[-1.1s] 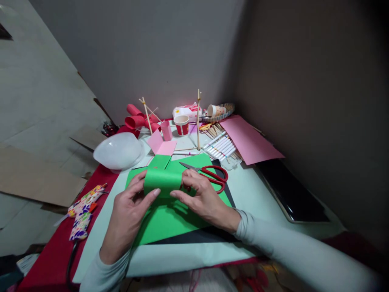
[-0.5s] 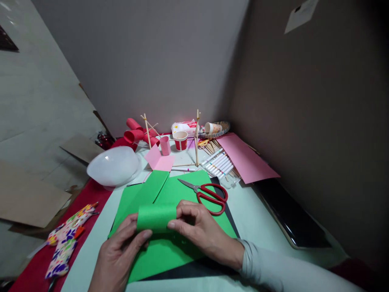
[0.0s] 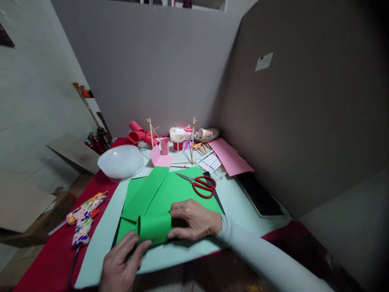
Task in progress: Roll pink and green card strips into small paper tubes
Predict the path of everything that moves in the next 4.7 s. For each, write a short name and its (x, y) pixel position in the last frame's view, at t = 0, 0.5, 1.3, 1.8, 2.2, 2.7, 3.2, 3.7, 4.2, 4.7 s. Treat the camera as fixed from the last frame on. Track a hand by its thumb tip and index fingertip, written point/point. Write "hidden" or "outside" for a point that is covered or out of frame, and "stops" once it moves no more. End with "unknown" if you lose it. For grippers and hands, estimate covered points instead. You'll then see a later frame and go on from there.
rolled green card tube: (154, 228) (98, 234) (143, 133) (153, 135) (144, 130) (165, 146) (183, 148) (182, 137) (187, 137) (186, 140)
flat green card strip: (145, 195) (147, 191) (179, 152) (180, 153) (164, 171) (168, 178) stops
left hand: (147, 243)/(144, 242) (101, 245)/(95, 250) (140, 129)/(144, 129) (150, 132)/(154, 132) (143, 126)/(147, 122) (166, 144)/(164, 148) (183, 147)/(178, 152) (181, 136)/(178, 141) (186, 137)/(183, 139) (180, 136)/(180, 139)
right hand: (166, 239)/(174, 227) (159, 198)/(147, 192) (184, 147)/(182, 147) (187, 149)/(182, 150) (176, 173)/(166, 170) (171, 157)/(169, 142) (177, 156)/(178, 145) (192, 144)/(188, 144) (188, 147)/(187, 152) (189, 148)/(189, 154)

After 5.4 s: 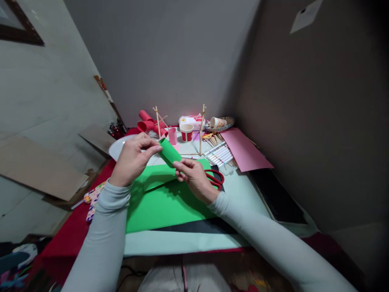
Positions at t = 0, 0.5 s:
rolled green card tube: (170, 152) (169, 176)
left hand: (162, 146)/(161, 151) (166, 180)/(167, 189)
right hand: (171, 162)/(175, 170) (166, 189)/(167, 182)

